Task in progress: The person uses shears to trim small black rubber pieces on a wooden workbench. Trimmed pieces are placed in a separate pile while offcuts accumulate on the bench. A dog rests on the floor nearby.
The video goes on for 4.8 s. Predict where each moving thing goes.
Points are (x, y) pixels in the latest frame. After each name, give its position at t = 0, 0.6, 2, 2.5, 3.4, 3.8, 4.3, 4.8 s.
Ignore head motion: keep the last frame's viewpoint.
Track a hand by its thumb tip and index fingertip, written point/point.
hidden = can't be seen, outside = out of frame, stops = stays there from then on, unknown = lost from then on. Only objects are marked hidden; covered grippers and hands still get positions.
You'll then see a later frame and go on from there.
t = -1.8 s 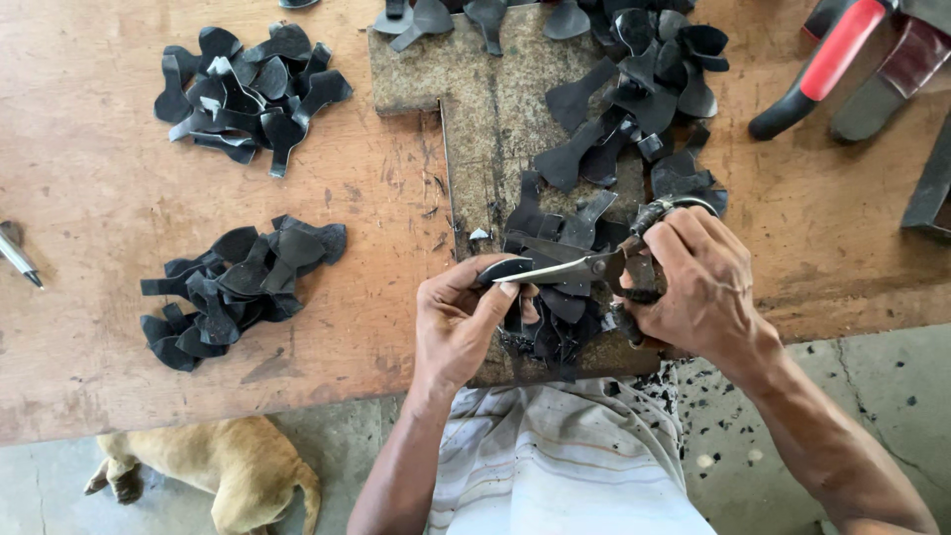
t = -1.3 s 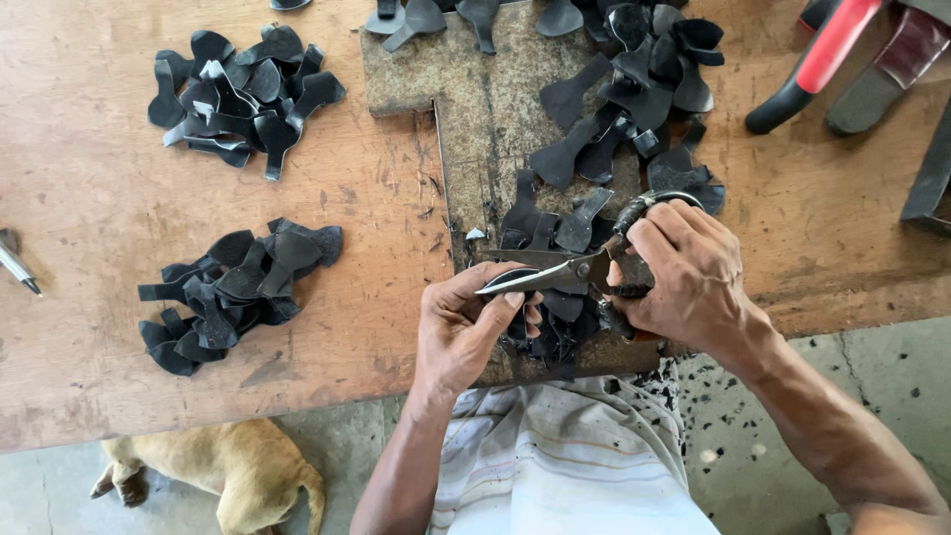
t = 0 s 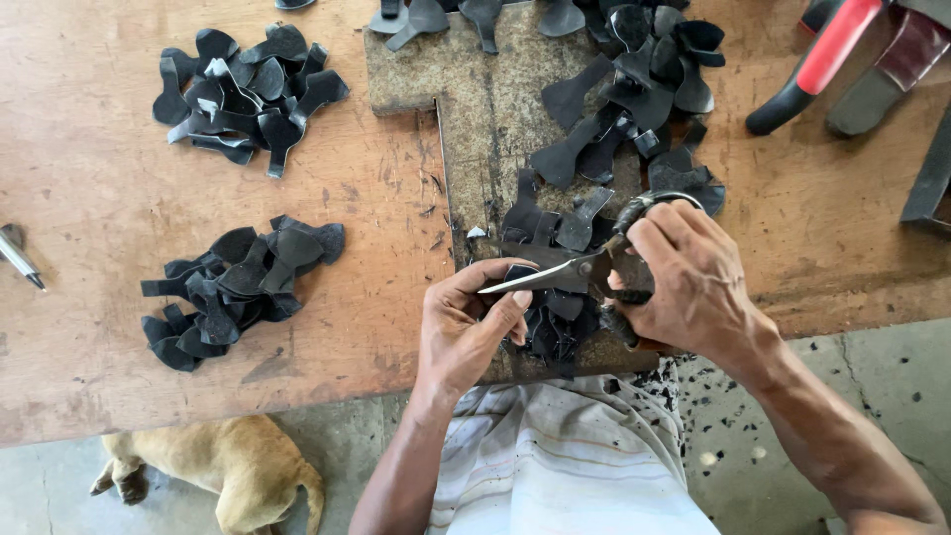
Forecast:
large metal shears: (581, 269) (575, 272) (584, 272) (584, 277) (601, 261) (661, 241) (609, 271) (635, 253)
black paddle-shaped rubber piece: (514, 279) (497, 297) (492, 287) (491, 289) (496, 290) (507, 283) (279, 130) (279, 130)
left hand: (525, 291)/(528, 269) (530, 301)/(530, 283) (514, 300)/(498, 242) (511, 308)/(493, 238) (511, 302)/(487, 237) (516, 297)/(517, 277) (589, 321)/(588, 296) (449, 244)/(464, 259)
right hand: (615, 269)/(638, 251) (610, 252)/(629, 250) (617, 256)/(642, 251) (621, 255)/(647, 258) (634, 252)/(665, 260) (677, 243)/(700, 248) (640, 282)/(667, 250) (645, 270)/(685, 250)

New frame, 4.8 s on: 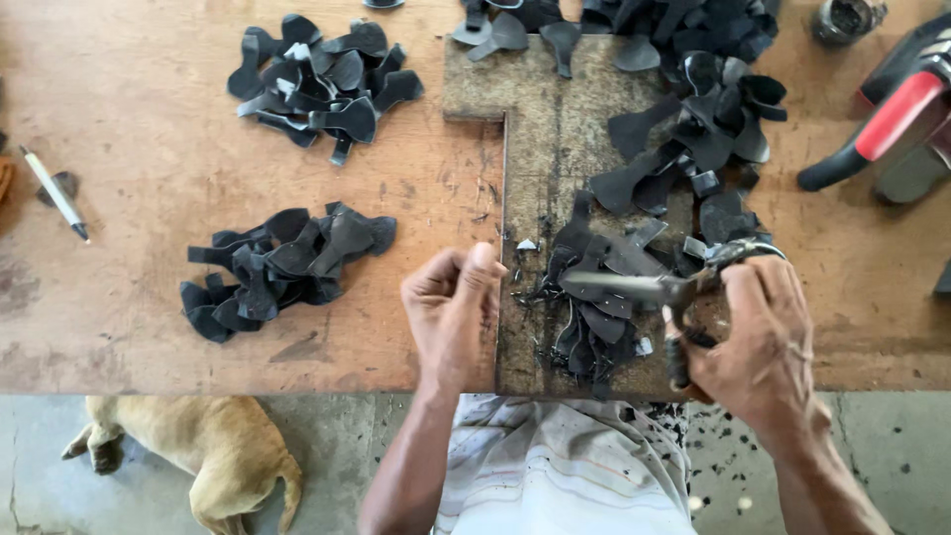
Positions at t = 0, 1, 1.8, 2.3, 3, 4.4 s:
large metal shears: (667, 290) (698, 287) (637, 304) (612, 302) (608, 299) (620, 309)
black paddle-shaped rubber piece: hidden (570, 284) (556, 278) (561, 306) (545, 310) (549, 299)
left hand: (492, 254)/(503, 271) (539, 288)/(545, 251) (548, 283)/(554, 262) (560, 319)/(566, 289) (555, 320)/(561, 290) (553, 310)/(562, 292)
right hand: (675, 308)/(718, 293) (680, 311)/(727, 313) (663, 312)/(690, 305) (644, 307)/(665, 290) (636, 299)/(668, 299) (651, 308)/(676, 298)

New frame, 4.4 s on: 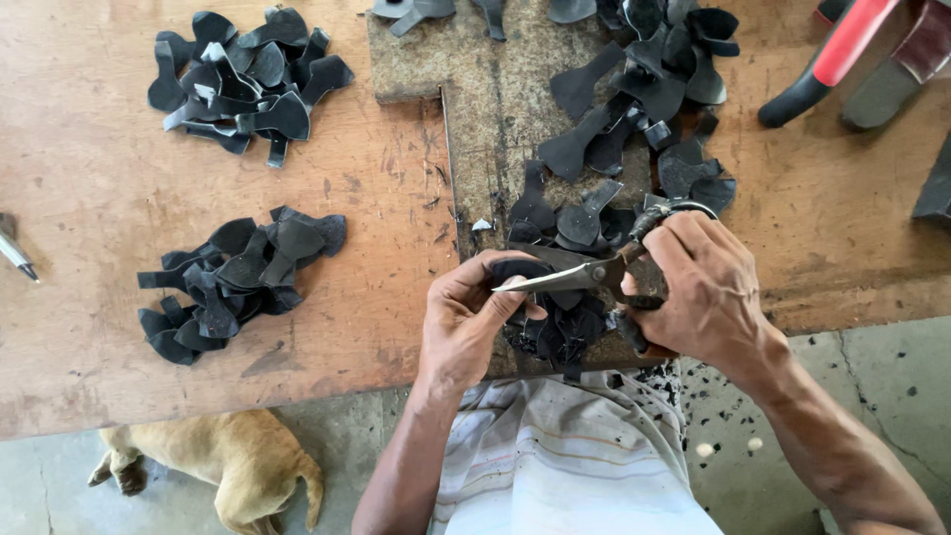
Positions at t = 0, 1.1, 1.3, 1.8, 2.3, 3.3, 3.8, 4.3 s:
large metal shears: (596, 273) (584, 267) (614, 239) (588, 268) (582, 267) (583, 257) (620, 262) (591, 270)
black paddle-shaped rubber piece: (519, 275) (513, 283) (511, 270) (518, 281) (507, 289) (504, 283) (492, 271) (494, 287)
left hand: (523, 286)/(531, 266) (526, 285)/(535, 269) (518, 280)/(520, 256) (539, 296)/(537, 267) (537, 299)/(536, 275) (530, 298)/(524, 268) (517, 280)/(494, 244) (529, 299)/(502, 245)
right hand: (627, 268)/(651, 255) (619, 265)/(646, 269) (629, 256)/(655, 255) (622, 267)/(643, 246) (617, 253)/(638, 247) (620, 257)/(645, 259) (644, 266)/(672, 243) (625, 257)/(649, 244)

